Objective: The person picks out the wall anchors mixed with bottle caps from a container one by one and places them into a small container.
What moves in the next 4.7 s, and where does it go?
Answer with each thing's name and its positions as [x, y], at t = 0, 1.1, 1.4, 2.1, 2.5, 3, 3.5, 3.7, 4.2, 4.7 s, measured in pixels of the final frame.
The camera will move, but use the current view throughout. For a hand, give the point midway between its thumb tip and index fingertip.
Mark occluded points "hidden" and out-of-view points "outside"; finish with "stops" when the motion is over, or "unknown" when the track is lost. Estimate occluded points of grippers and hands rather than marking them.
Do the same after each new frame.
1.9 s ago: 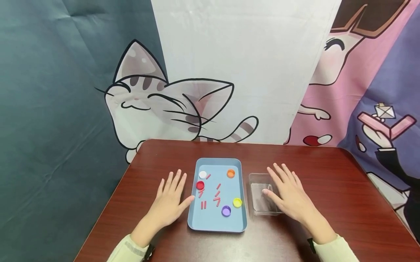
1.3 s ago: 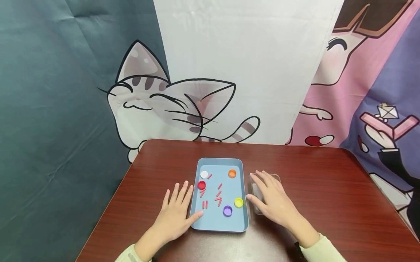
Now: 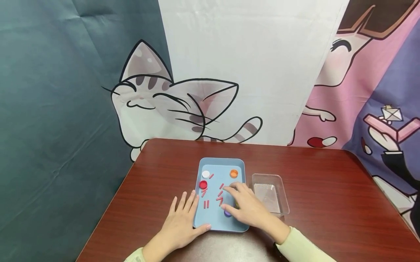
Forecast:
red wall anchor: [208, 204] [208, 204] [208, 204] [207, 204] [207, 203] [217, 192] [229, 188] [233, 187] [247, 182] [262, 183]
right hand: [222, 198] [208, 206] [207, 207] [207, 207] [209, 205] [216, 196] [229, 191] [234, 190] [248, 187] [263, 187]

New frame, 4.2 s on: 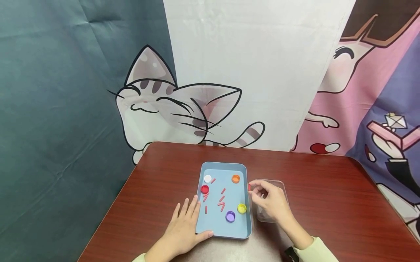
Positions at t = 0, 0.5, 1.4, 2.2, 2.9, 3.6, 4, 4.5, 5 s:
red wall anchor: [249, 187] [265, 187] [270, 189] hidden hidden [264, 202] stops
right hand: [250, 192] [265, 192] [272, 194] [260, 194] [237, 199] [222, 205] [215, 208] [208, 210] [206, 211]

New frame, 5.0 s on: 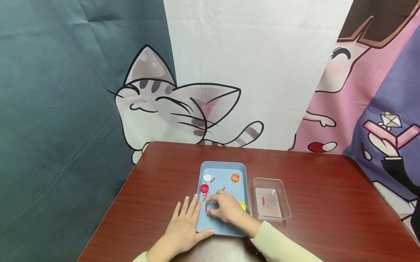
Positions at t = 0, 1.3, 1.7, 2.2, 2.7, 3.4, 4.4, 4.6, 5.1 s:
red wall anchor: [206, 208] [206, 208] [207, 206] [210, 204] [214, 199] [230, 193] [259, 188] [263, 189] [272, 190]
right hand: [206, 210] [205, 212] [207, 210] [211, 208] [214, 204] [230, 198] [260, 193] [264, 193] [273, 193]

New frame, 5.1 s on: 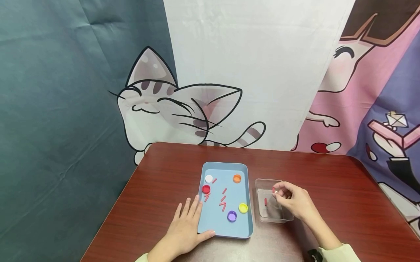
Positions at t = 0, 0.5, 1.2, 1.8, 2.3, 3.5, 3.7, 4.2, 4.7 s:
red wall anchor: [274, 191] [278, 191] hidden hidden hidden [272, 199] stops
right hand: [275, 194] [279, 194] [268, 192] [252, 190] [240, 188] [224, 191] [224, 192] stops

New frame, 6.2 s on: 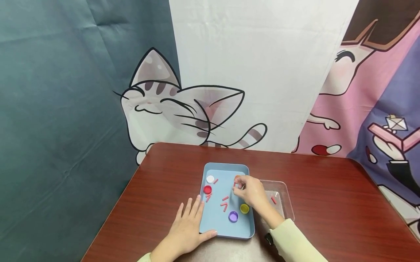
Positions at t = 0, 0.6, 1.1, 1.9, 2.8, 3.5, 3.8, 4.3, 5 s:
red wall anchor: [234, 184] [243, 190] [255, 189] [273, 190] [271, 206] stops
right hand: [235, 189] [243, 193] [255, 193] [274, 193] [280, 201] [266, 198] [258, 197] [247, 196] [233, 196]

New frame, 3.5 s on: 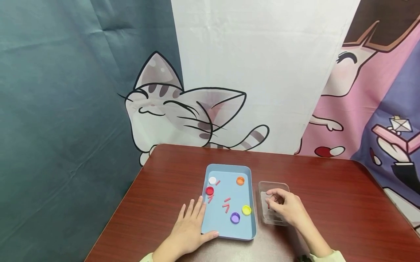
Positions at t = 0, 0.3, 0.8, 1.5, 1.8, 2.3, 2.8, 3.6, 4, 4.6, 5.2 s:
right hand: [267, 199] [259, 198] [248, 197] [235, 197] [230, 198] [227, 205] [225, 205] [226, 203] [227, 202] stops

